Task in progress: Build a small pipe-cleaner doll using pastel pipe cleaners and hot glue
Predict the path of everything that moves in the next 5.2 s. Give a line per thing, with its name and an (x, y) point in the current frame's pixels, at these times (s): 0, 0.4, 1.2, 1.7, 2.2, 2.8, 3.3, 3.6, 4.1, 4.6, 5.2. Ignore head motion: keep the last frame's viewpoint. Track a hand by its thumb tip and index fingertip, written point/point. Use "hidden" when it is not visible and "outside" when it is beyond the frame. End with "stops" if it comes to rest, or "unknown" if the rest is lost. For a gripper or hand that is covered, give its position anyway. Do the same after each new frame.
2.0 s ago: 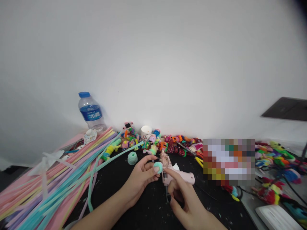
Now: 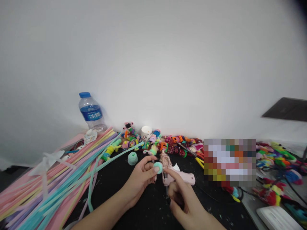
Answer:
right hand: (171, 201)/(165, 170) (171, 203)/(166, 169) (172, 203)/(165, 171) (171, 203)/(163, 171) (171, 203)/(163, 171) (171, 200)/(164, 169) (172, 200)/(163, 171) (173, 200)/(163, 173) (172, 201)/(163, 173) (172, 202)/(163, 174) (174, 194)/(169, 171)

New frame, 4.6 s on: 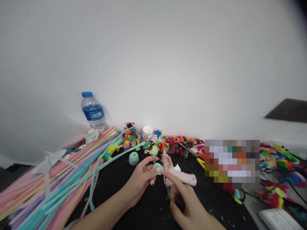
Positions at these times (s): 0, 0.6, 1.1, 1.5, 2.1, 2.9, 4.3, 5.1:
mint and pink coiled doll piece: (158, 169) (159, 166) (160, 166) (160, 170) (158, 164) (158, 165) (154, 163) (159, 169)
left hand: (161, 167)/(159, 159) (162, 169)/(159, 158) (164, 174)/(159, 159) (165, 176)/(158, 157) (162, 171)/(160, 158) (156, 160)/(158, 157) (159, 167)/(157, 160) (161, 173)/(160, 164)
right hand: (174, 202)/(164, 174) (176, 194)/(170, 172) (176, 194)/(170, 173) (176, 193)/(170, 174) (177, 192)/(170, 174) (178, 183)/(172, 172) (176, 182)/(170, 175) (178, 180)/(171, 173)

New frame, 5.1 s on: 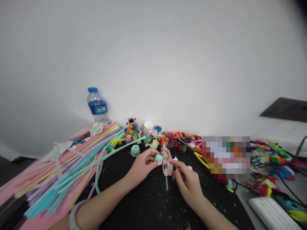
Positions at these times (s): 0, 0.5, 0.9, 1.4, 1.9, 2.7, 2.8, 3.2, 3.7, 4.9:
mint and pink coiled doll piece: (159, 159) (158, 158) (146, 156) (146, 158) stops
pale yellow pipe cleaner: hidden hidden hidden hidden (91, 181) (121, 152) (121, 153) (133, 165) (135, 173) (177, 192)
bunch of mint green pipe cleaners: (106, 157) (106, 157) (106, 157) (106, 157) (106, 157) (119, 152) (125, 148) (133, 161) (146, 169) (140, 162)
left hand: (161, 163)/(160, 155) (161, 161)/(157, 158) (151, 158)/(155, 155) unknown
right hand: (176, 170)/(170, 163) (176, 171)/(170, 163) (176, 172)/(169, 165) (175, 172)/(168, 165) (175, 173)/(168, 166) (175, 173)/(168, 167) (174, 175)/(168, 166) (158, 191)/(152, 173) (158, 193)/(150, 184) (166, 185)/(158, 171)

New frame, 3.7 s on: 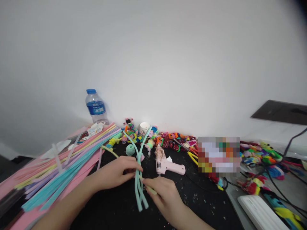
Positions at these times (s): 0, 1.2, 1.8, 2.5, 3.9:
pale yellow pipe cleaner: (129, 170) (167, 188) (187, 185) (184, 186) (183, 184)
bunch of mint green pipe cleaners: (139, 166) (133, 160) (103, 142) (100, 146) (100, 146)
left hand: (134, 172)/(144, 172) (132, 164)/(136, 167) (102, 147)/(109, 141) (119, 149)/(121, 146) (140, 163)/(144, 155)
right hand: (149, 189)/(142, 181) (157, 181)/(150, 168) (168, 166)/(165, 173) (170, 164)/(165, 177) (169, 164)/(162, 170)

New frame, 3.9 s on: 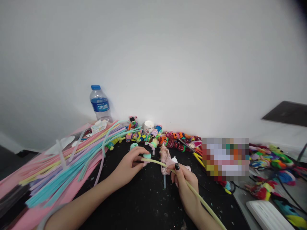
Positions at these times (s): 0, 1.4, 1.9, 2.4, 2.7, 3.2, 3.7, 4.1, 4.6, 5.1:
pale yellow pipe cleaner: (190, 187) (188, 184) (175, 182) (155, 178) (139, 175) (139, 170) (137, 172) (137, 171) (134, 166) (134, 165)
red lighter: hidden hidden hidden hidden hidden hidden hidden (191, 149) (181, 166) (185, 169)
left hand: (145, 164)/(149, 155) (146, 159)/(148, 153) (146, 161)/(148, 158) (159, 183)/(157, 188) (151, 161)/(149, 173) (152, 162)/(145, 173) (149, 159)/(145, 173) (147, 159)/(144, 172) (142, 155)/(141, 166) (141, 153)/(141, 164)
right hand: (176, 165)/(168, 171) (173, 166)/(168, 166) (173, 175)/(164, 161) (165, 181)/(157, 160) (194, 152)/(193, 139) (204, 144)/(202, 142) (204, 142)/(203, 143) (189, 149)/(187, 147) (179, 166)/(177, 170) (183, 172)/(179, 160)

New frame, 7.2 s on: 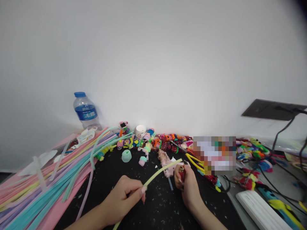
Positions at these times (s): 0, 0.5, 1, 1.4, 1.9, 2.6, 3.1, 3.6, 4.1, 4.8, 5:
left hand: (146, 188)/(143, 205) (146, 189)/(144, 206) (145, 191)/(141, 207) (143, 193)/(134, 208) (144, 194)/(132, 208) (144, 195)/(131, 206) (145, 196)/(132, 207) (144, 196)/(132, 207) (145, 196)/(132, 207) (144, 194)/(131, 204) (144, 192)/(131, 203)

